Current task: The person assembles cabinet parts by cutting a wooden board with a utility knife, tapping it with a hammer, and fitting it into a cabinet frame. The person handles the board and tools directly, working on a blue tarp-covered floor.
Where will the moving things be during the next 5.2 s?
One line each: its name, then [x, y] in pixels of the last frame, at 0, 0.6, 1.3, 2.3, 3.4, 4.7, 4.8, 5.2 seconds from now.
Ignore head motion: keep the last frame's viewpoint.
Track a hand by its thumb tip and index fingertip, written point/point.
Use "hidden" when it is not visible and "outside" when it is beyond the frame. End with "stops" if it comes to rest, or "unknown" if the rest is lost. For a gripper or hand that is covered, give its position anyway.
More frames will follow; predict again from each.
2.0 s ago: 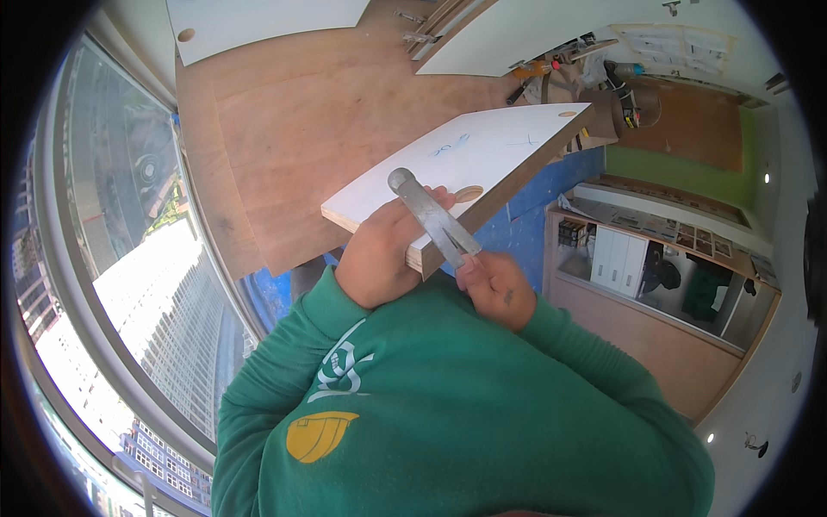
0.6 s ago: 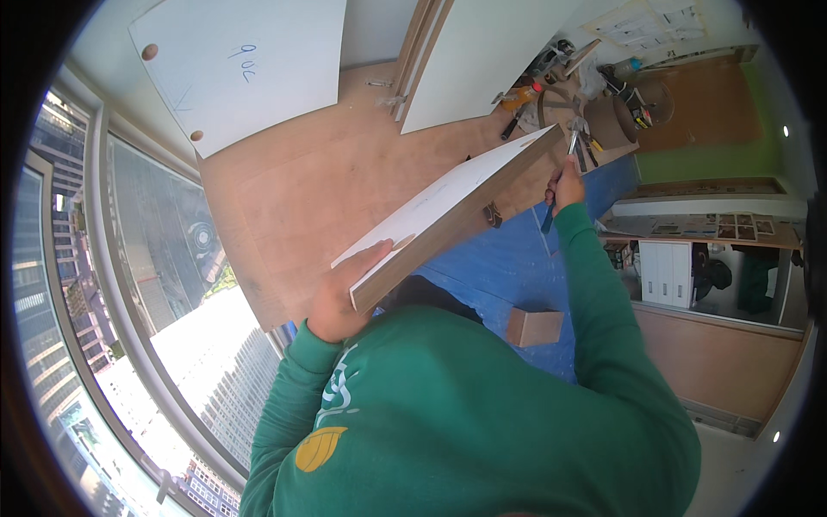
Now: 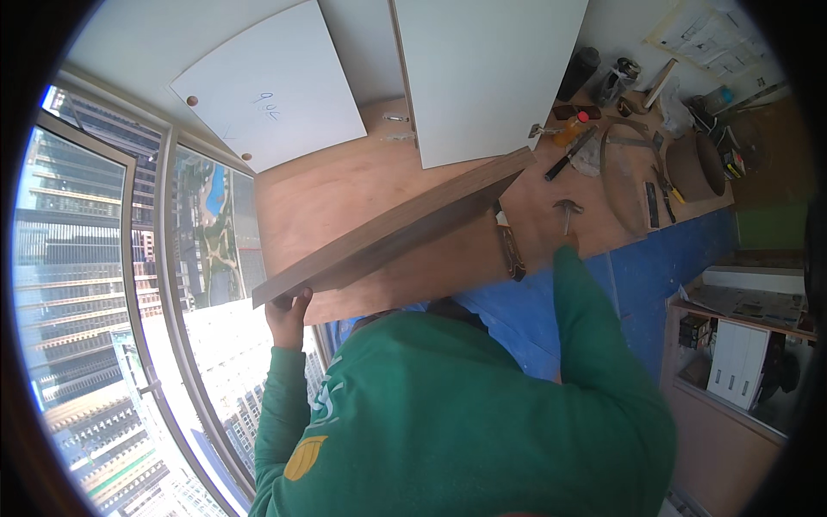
wood-grain cabinet door panel with white back: [394, 230] [382, 219] [305, 171] [327, 201] [389, 298] [390, 268] [393, 271] [397, 270]
left hand: [309, 291]/[293, 277] [282, 264]/[268, 255] [89, 217]/[87, 215] [168, 193]/[171, 208] [303, 296]/[303, 306] [348, 308]/[325, 280] [348, 312]/[326, 285] [336, 285]/[312, 281]
right hand: [551, 231]/[563, 233] [483, 154]/[474, 147] [542, 32]/[518, 69] [442, 61]/[456, 61] [462, 248]/[464, 247] [483, 244]/[497, 237] [496, 250]/[512, 234] [500, 255]/[510, 243]

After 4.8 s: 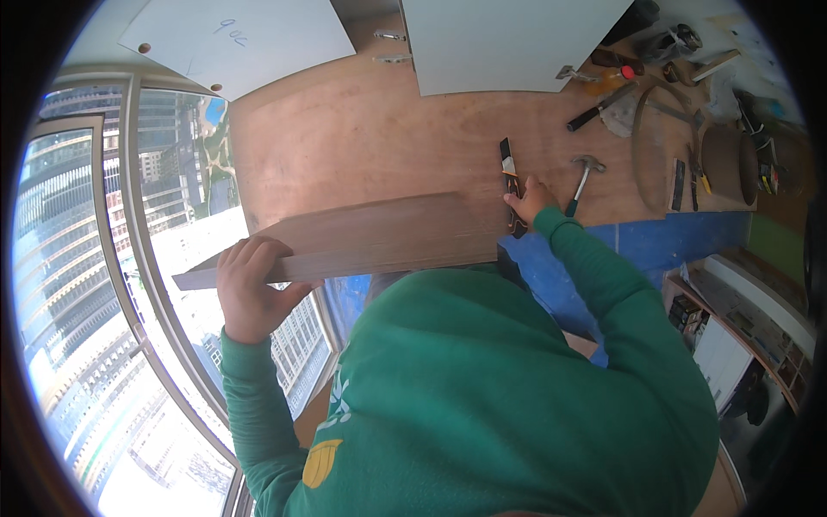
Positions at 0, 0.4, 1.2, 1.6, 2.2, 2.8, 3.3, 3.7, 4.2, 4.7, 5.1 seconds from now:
wood-grain cabinet door panel with white back: [368, 235] [372, 237] [353, 239] [350, 235] [341, 237] [351, 236] [345, 237] [337, 241] [312, 241] [300, 243] [307, 244]
black and orange utility knife: [513, 191] [525, 181] [404, 182] [376, 187] [379, 184] [456, 175] [398, 167] [332, 196] [290, 209] [286, 213] [308, 203]
left hand: [313, 282]/[286, 254] [290, 266]/[271, 248] [251, 197]/[251, 207] [256, 196]/[252, 207] [254, 195]/[250, 208] [249, 201]/[248, 210] [253, 199]/[251, 209] [243, 202]/[248, 211] [210, 225]/[234, 212] [215, 226]/[234, 216] [217, 219]/[234, 209]
right hand: [504, 198]/[526, 181] [507, 203]/[522, 190] [422, 198]/[424, 198] [395, 203]/[397, 206] [419, 198]/[423, 200] [498, 194]/[500, 196] [452, 186]/[461, 189] [356, 205]/[370, 206] [308, 218]/[318, 218] [307, 218]/[317, 218] [347, 209]/[352, 207]

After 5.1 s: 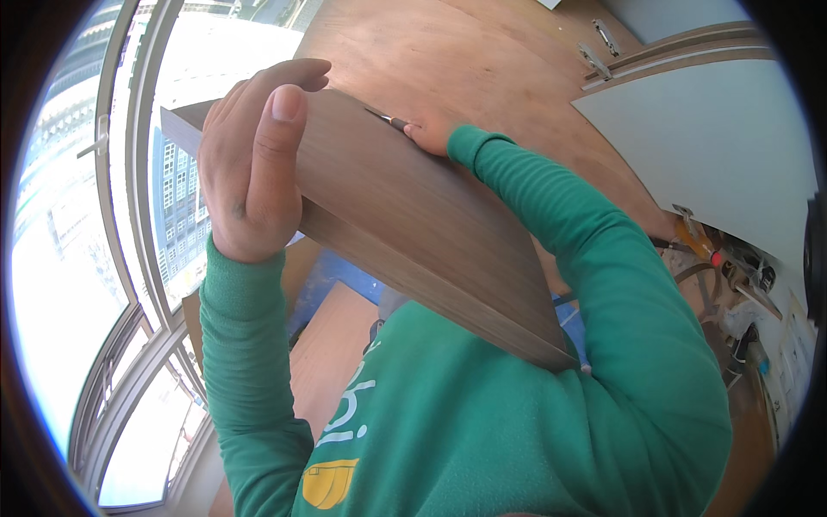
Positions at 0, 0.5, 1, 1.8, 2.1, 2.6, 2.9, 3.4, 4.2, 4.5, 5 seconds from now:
wood-grain cabinet door panel with white back: [394, 217] [425, 219] [414, 217] [387, 217] [387, 215] [390, 207] [389, 205] [394, 193] [385, 195] [390, 204] [405, 204]
black and orange utility knife: [402, 125] [519, 210] [563, 225] [352, 105] [352, 103] [414, 133] [491, 182] [362, 100] [364, 109] [435, 149] [544, 227]
left hand: [284, 91]/[310, 74] [279, 89]/[307, 70] [286, 94]/[310, 75] [273, 107]/[307, 85] [272, 105]/[303, 84] [284, 91]/[310, 72] [287, 95]/[311, 77] [277, 97]/[305, 77] [275, 103]/[304, 65] [273, 106]/[303, 59] [275, 94]/[302, 65]
right hand: [406, 130]/[409, 129] [525, 216]/[518, 206] [565, 232]/[558, 223] [354, 106]/[356, 110] [353, 105]/[362, 109] [417, 137]/[419, 136] [492, 183]/[484, 177] [363, 101]/[374, 111] [365, 107]/[380, 114] [437, 150]/[444, 154] [545, 232]/[549, 241]

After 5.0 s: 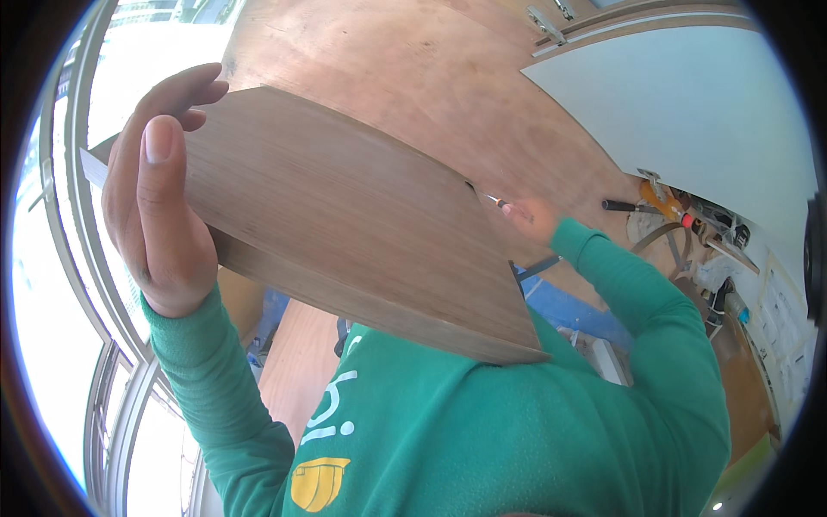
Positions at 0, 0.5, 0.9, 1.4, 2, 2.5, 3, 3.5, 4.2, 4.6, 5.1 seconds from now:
wood-grain cabinet door panel with white back: [336, 220] [322, 227] [322, 226] [298, 217] [309, 227] [326, 225] [337, 229] [339, 231] [346, 233] [346, 236] [343, 260]
black and orange utility knife: [503, 204] [519, 200] [323, 101] [284, 95] [369, 130] [499, 202] [481, 179] [407, 149] [504, 203] [518, 214] [522, 177]
left hand: [165, 126]/[207, 76] [171, 129]/[217, 83] [156, 133]/[209, 79] [157, 140]/[211, 83] [166, 143]/[207, 72] [158, 138]/[206, 77] [165, 127]/[209, 74] [163, 128]/[204, 78] [173, 126]/[206, 79] [172, 113]/[205, 70] [193, 222]/[198, 169]
right hand: [504, 209]/[509, 218] [519, 203]/[520, 207] [328, 102]/[335, 106] [285, 94]/[303, 100] [370, 131]/[378, 136] [502, 208]/[510, 216] [484, 183]/[485, 188] [410, 151]/[415, 157] [507, 212]/[516, 218] [522, 219]/[522, 219] [514, 183]/[516, 182]

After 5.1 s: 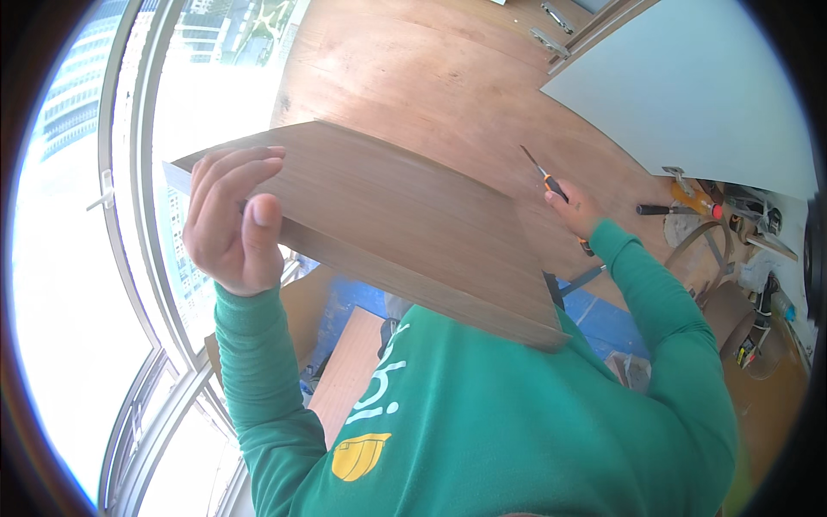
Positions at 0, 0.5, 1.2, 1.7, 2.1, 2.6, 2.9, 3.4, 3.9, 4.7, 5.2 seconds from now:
wood-grain cabinet door panel with white back: [385, 230] [324, 194] [278, 184] [276, 181] [277, 186] [280, 192] [278, 196] [280, 192] [275, 177] [382, 210] [349, 169]
black and orange utility knife: [554, 187] [512, 142] [336, 122] [334, 124] [366, 136] [334, 122] [335, 125] [426, 160] [470, 92] [479, 91] [479, 91]
left hand: [274, 188]/[274, 163] [334, 254]/[295, 192] [307, 222]/[298, 217] [315, 205]/[292, 204] [316, 216]/[294, 213] [319, 239]/[288, 217] [320, 241]/[286, 219] [321, 226]/[292, 211] [307, 219]/[296, 201] [278, 240]/[282, 227] [275, 278]/[261, 277]
right hand: [547, 193]/[550, 194] [518, 156]/[523, 157] [353, 130]/[356, 131] [351, 129]/[348, 128] [387, 144]/[384, 141] [353, 128]/[353, 127] [353, 131]/[354, 132] [451, 172]/[446, 165] [489, 111]/[493, 92] [513, 203]/[504, 214] outside

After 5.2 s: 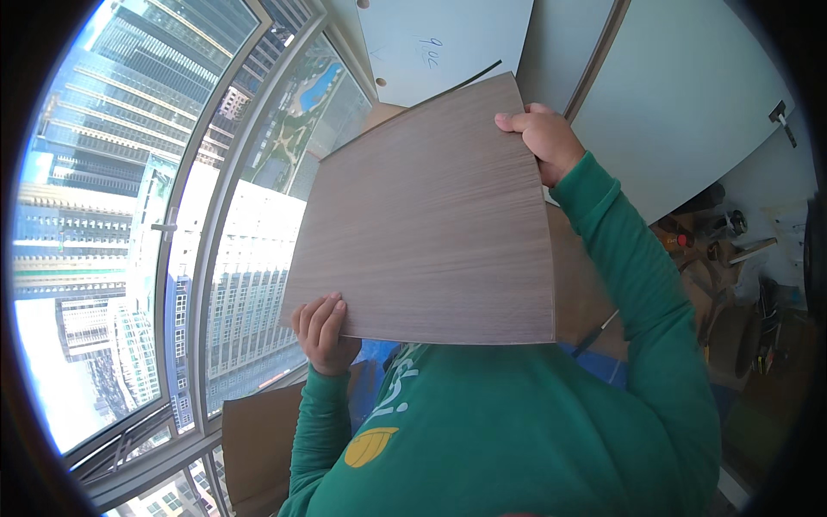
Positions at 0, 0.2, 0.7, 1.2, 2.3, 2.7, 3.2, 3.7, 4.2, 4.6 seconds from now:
wood-grain cabinet door panel with white back: [426, 222] [424, 175] [467, 169] [563, 250] [525, 237] [493, 242] [507, 241] [521, 245] [519, 246] [484, 237]
left hand: [349, 312]/[343, 302] [410, 283]/[394, 264] [375, 169]/[346, 127] [462, 221]/[453, 210] [510, 229]/[455, 211] [500, 239]/[460, 218] [508, 246]/[471, 222] [538, 247]/[526, 228] [538, 244]/[522, 226] [454, 230]/[444, 191]
right hand: [498, 115]/[498, 120] [439, 47]/[453, 29] [568, 166]/[560, 99] [669, 273]/[676, 212] [642, 270]/[652, 238] [591, 272]/[598, 256] [642, 256]/[646, 236] [574, 253]/[578, 244] [570, 243]/[575, 238] [591, 235]/[598, 233]

